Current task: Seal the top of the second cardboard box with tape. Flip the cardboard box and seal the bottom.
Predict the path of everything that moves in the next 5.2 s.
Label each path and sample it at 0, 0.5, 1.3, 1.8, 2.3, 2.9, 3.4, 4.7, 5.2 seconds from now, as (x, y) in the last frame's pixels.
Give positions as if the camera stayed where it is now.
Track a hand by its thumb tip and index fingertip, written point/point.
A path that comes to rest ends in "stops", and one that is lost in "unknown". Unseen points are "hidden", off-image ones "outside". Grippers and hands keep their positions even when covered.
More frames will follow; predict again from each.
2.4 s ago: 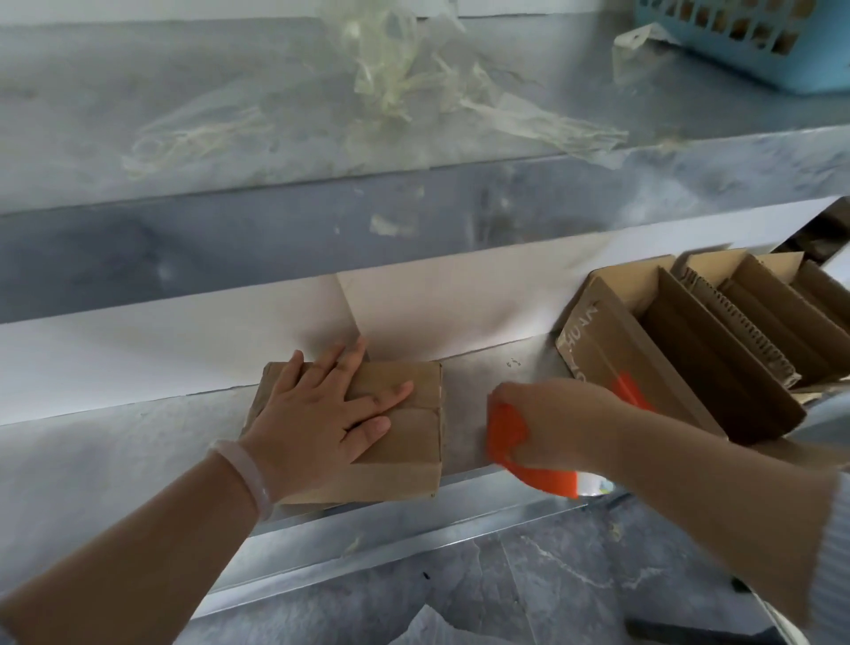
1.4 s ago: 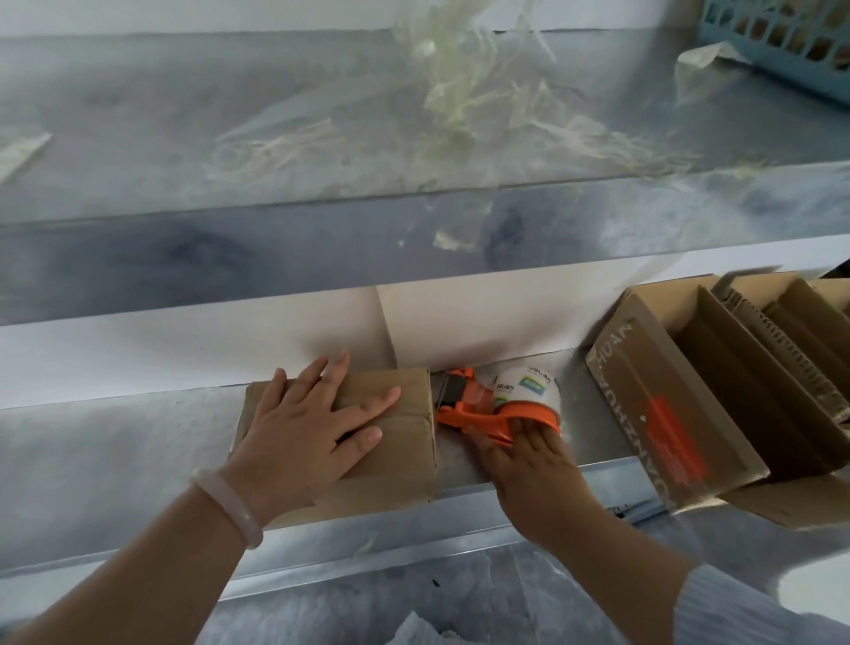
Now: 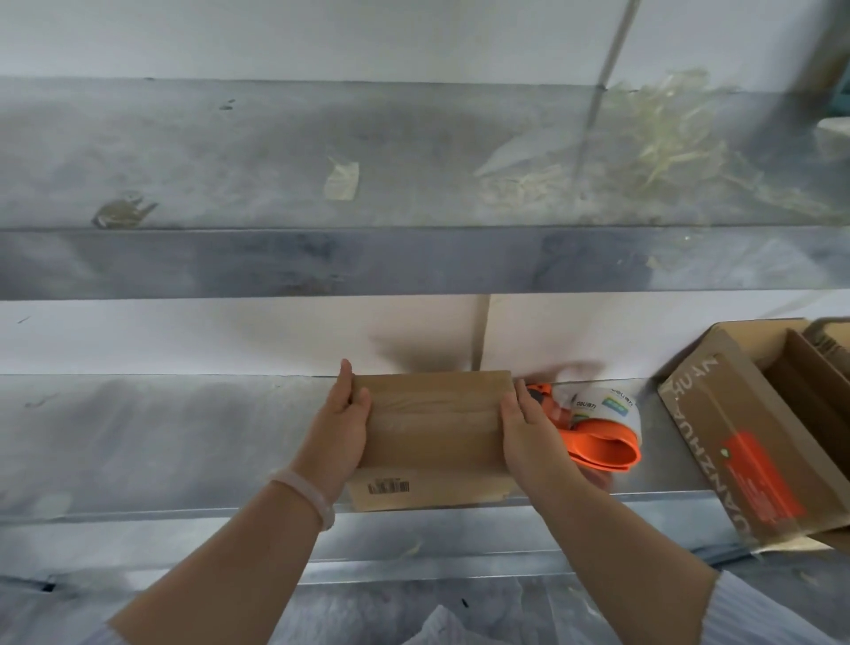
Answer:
small closed cardboard box: (432, 436) (432, 436) (435, 436) (411, 442) (433, 430) (447, 430) stops
orange tape dispenser: (587, 426) (587, 426) (587, 426) (587, 426) (587, 426) (584, 435) (622, 417) (643, 442) (612, 457)
left hand: (368, 383)/(354, 351) (416, 456)/(408, 412) (395, 425)/(366, 373) (387, 456)/(381, 408) (449, 505)/(413, 423) (454, 462)/(413, 402) (660, 437)/(653, 450) (533, 339)/(559, 357) (521, 376)/(531, 387)
right hand: (506, 388)/(515, 368) (458, 462)/(471, 413) (487, 428)/(503, 376) (463, 406)/(466, 366) (510, 412)/(521, 358) (601, 465)/(617, 418) (619, 485)/(664, 438) (709, 476)/(642, 378) (663, 490)/(614, 403)

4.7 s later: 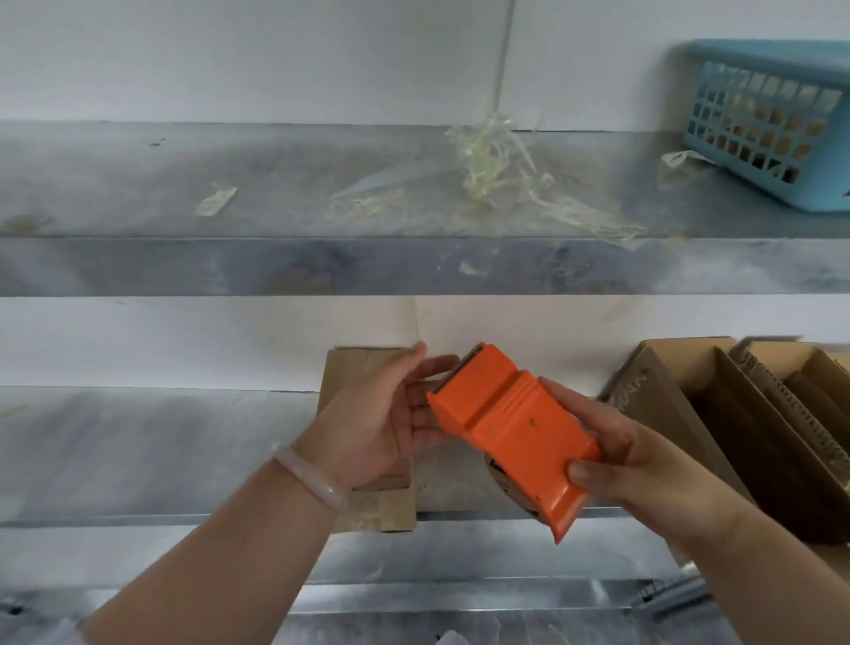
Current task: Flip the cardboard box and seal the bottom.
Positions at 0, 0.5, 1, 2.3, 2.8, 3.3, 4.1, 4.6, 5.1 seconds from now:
orange tape dispenser: (514, 439) (488, 454) (489, 443) (495, 433) (508, 438) (483, 430) (449, 475) (508, 470) (506, 485)
left hand: (430, 346)/(464, 365) (423, 381)/(434, 393) (417, 390)/(428, 390) (423, 399)/(433, 394) (441, 413)/(443, 414) (446, 400)/(437, 349) (370, 396)/(376, 400) (297, 410)/(304, 415) (286, 446)/(291, 451)
right hand: (567, 469)/(534, 385) (541, 487)/(500, 405) (528, 482)/(497, 438) (531, 463)/(507, 441) (529, 463)/(513, 449) (513, 461)/(492, 432) (475, 479)/(446, 445) (532, 472)/(498, 443) (542, 485)/(500, 455)

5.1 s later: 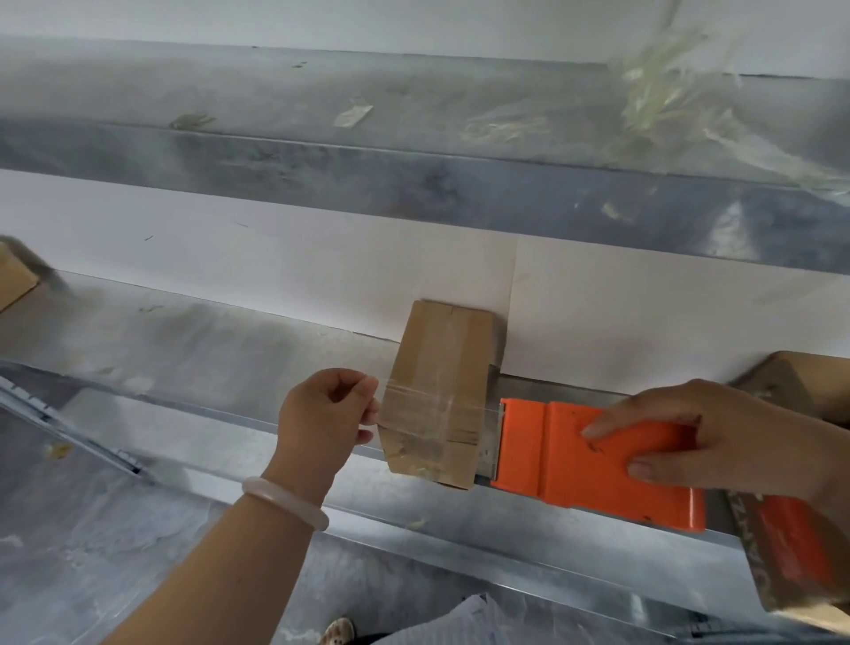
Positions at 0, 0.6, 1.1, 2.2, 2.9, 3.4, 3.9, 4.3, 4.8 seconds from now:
orange tape dispenser: (598, 461) (601, 473) (563, 468) (602, 505) (522, 459) (541, 437) (596, 420) (577, 437) (572, 430)
left hand: (368, 380)/(372, 384) (368, 406)/(369, 410) (362, 412)/(334, 400) (483, 404)/(491, 374) (484, 407)/(489, 366) (484, 415)/(490, 378) (481, 406)/(481, 379) (489, 412)/(495, 364) (484, 413)/(494, 361)
right hand: (635, 474)/(590, 432) (617, 484)/(586, 447) (571, 476)/(544, 440) (594, 504)/(558, 462) (503, 450)/(493, 436) (525, 424)/(527, 408) (619, 459)/(591, 395) (560, 500)/(565, 437) (555, 469)/(562, 428)

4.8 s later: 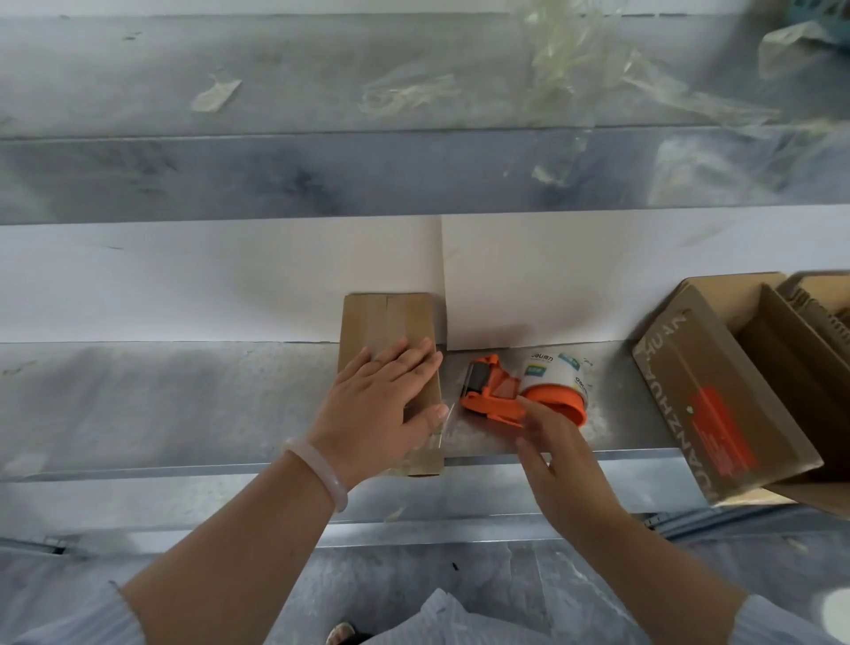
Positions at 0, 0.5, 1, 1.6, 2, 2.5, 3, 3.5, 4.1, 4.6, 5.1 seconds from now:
left hand: (443, 402)/(441, 344) (444, 405)/(440, 345) (447, 404)/(441, 348) (367, 353)/(378, 332) (389, 431)/(390, 388) (369, 442)/(380, 409) (357, 434)/(376, 406) (378, 409)/(335, 360) (381, 420)/(338, 358) (360, 412)/(353, 362) (333, 416)/(334, 372)
right hand: (520, 434)/(518, 394) (465, 405)/(464, 417) (445, 412)/(445, 433) (467, 402)/(460, 373) (413, 426)/(404, 384) (415, 435)/(407, 407) (420, 432)/(405, 410) (401, 411)/(433, 363) (392, 412)/(428, 365) (414, 407)/(432, 364) (439, 404)/(438, 360)

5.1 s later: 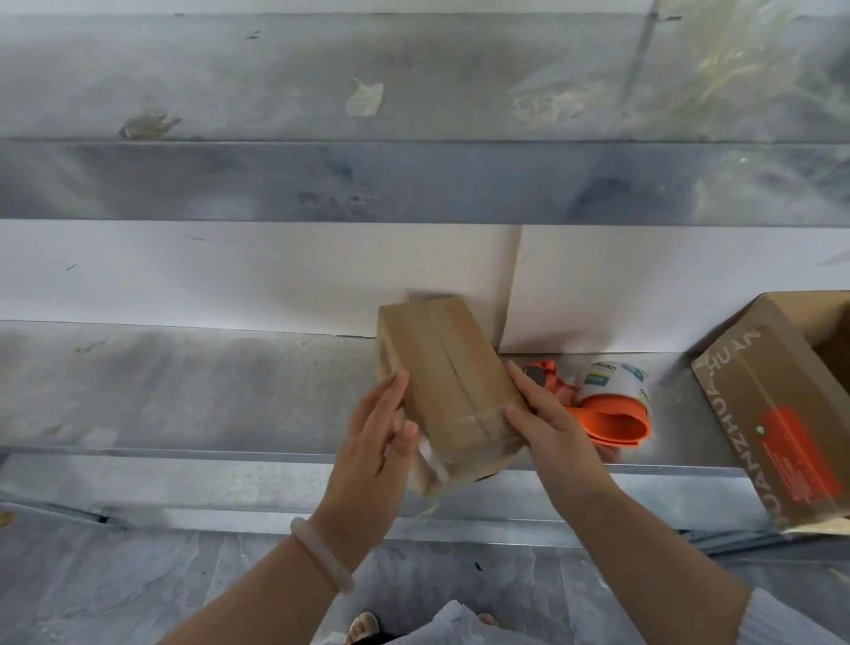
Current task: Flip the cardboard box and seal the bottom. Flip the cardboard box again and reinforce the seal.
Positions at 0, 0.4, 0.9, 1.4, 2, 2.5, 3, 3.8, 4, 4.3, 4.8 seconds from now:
small closed cardboard box: (449, 392) (420, 409) (411, 400) (412, 399) (431, 391) (450, 377) (456, 381) stops
orange tape dispenser: (592, 403) (592, 403) (592, 403) (592, 403) (592, 403) (592, 403) (592, 403) (605, 416) (625, 398) (635, 384) (647, 383)
left hand: (410, 415)/(407, 371) (370, 390)/(355, 344) (341, 412)/(329, 371) (366, 420)/(331, 358) (390, 425)/(378, 383) (411, 415)/(401, 375) (419, 406)/(389, 350) (573, 420)/(585, 396) (641, 429)/(647, 429) (632, 400)/(628, 396) (627, 397)/(636, 392)
right hand: (506, 408)/(505, 364) (491, 385)/(498, 348) (470, 385)/(459, 356) (456, 391)/(453, 347) (436, 429)/(488, 357) (483, 395)/(502, 349) (600, 413)/(632, 339) (616, 458)/(634, 401) (626, 469)/(666, 408) (634, 472)/(645, 427) (691, 374)/(616, 386)

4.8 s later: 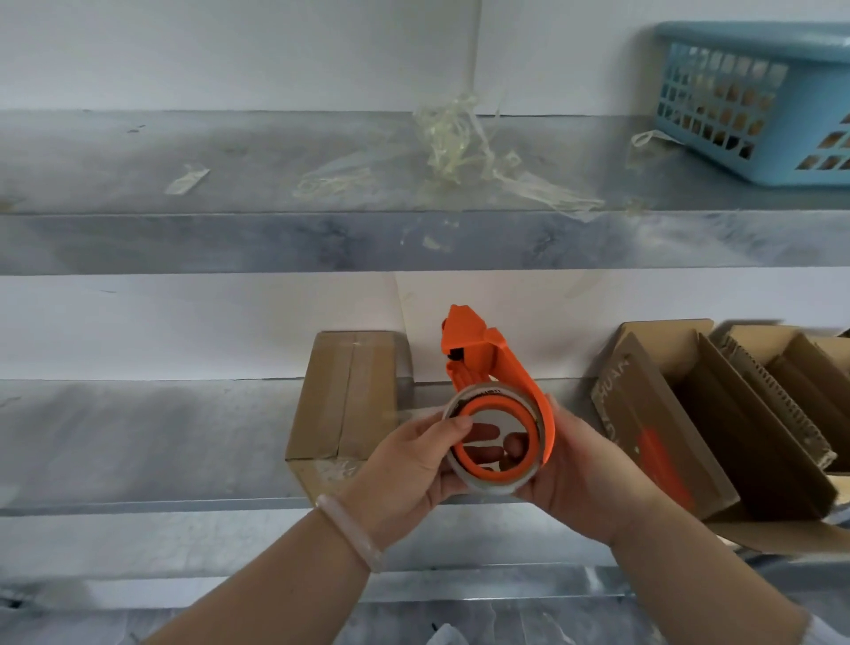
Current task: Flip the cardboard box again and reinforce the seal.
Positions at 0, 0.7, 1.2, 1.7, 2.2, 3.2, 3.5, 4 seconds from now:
orange tape dispenser: (494, 406) (490, 422) (468, 426) (482, 439) (484, 448) (447, 461) (455, 466) (454, 463)
left hand: (470, 418)/(492, 416) (423, 377)/(439, 374) (416, 379)/(425, 372) (415, 400)/(429, 395) (422, 426)/(433, 433) (310, 389)/(326, 401) (267, 422)/(276, 424) (270, 429)/(279, 430)
right hand: (528, 396)/(476, 411) (521, 479)/(489, 381) (494, 466)/(484, 421) (516, 450)/(490, 441) (512, 458)/(496, 448) (485, 498)/(446, 419) (495, 503)/(441, 416) (496, 491)/(440, 409)

